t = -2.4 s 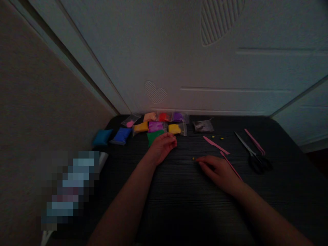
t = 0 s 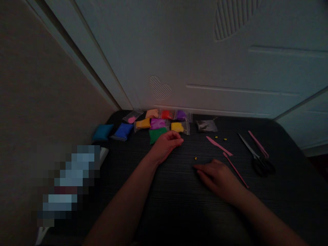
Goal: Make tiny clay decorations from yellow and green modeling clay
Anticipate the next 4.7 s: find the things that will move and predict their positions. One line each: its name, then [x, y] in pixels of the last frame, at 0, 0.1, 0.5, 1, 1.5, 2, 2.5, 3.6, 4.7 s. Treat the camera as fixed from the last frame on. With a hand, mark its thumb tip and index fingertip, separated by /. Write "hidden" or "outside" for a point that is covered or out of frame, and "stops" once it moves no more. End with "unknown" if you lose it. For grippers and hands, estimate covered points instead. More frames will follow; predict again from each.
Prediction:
tiny green clay piece: hidden hidden hidden hidden [198, 177] [198, 184] [200, 185] hidden hidden
left hand: [183, 141]/[180, 139] [187, 143]/[184, 142] [201, 161]/[199, 161] [202, 165]/[198, 166] [197, 176]/[197, 169] [196, 185]/[199, 172] [198, 186]/[202, 173] [176, 139]/[174, 136] [177, 139]/[174, 136]
right hand: [201, 174]/[193, 168] [203, 172]/[195, 168] [214, 168]/[210, 165] [208, 170]/[205, 167] [202, 181]/[200, 179] [202, 187]/[201, 188] [204, 186]/[202, 186] [204, 180]/[196, 176] [199, 177]/[192, 166]

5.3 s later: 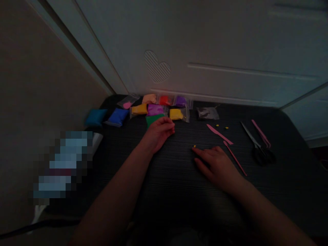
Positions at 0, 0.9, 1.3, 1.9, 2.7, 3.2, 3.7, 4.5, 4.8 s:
right hand: [197, 161]/[192, 150] [198, 164]/[191, 157] [197, 165]/[190, 158] [199, 158]/[194, 155] [193, 155]/[193, 154] [195, 157]/[192, 153] [199, 159]/[193, 153] [195, 170]/[189, 167] [184, 197]/[191, 193]

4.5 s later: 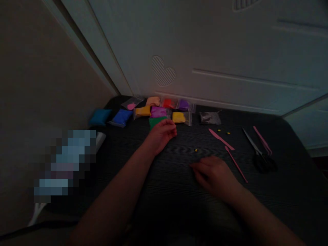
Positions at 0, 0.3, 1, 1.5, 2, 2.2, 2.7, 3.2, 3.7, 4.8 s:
left hand: [176, 127]/[174, 124] [175, 127]/[174, 124] [175, 128]/[173, 127] [177, 126]/[175, 124] outside outside [173, 140]/[172, 136] [185, 133]/[183, 131] stops
right hand: [197, 173]/[190, 170] [185, 201]/[191, 197] [204, 158]/[198, 159] [209, 152]/[203, 152] unknown

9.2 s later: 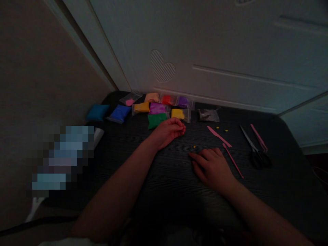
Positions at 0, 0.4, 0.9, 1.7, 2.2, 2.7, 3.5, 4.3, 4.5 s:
right hand: [196, 164]/[190, 155] [195, 164]/[189, 156] [196, 162]/[191, 154] [200, 159]/[197, 159] [199, 157]/[199, 159] unknown

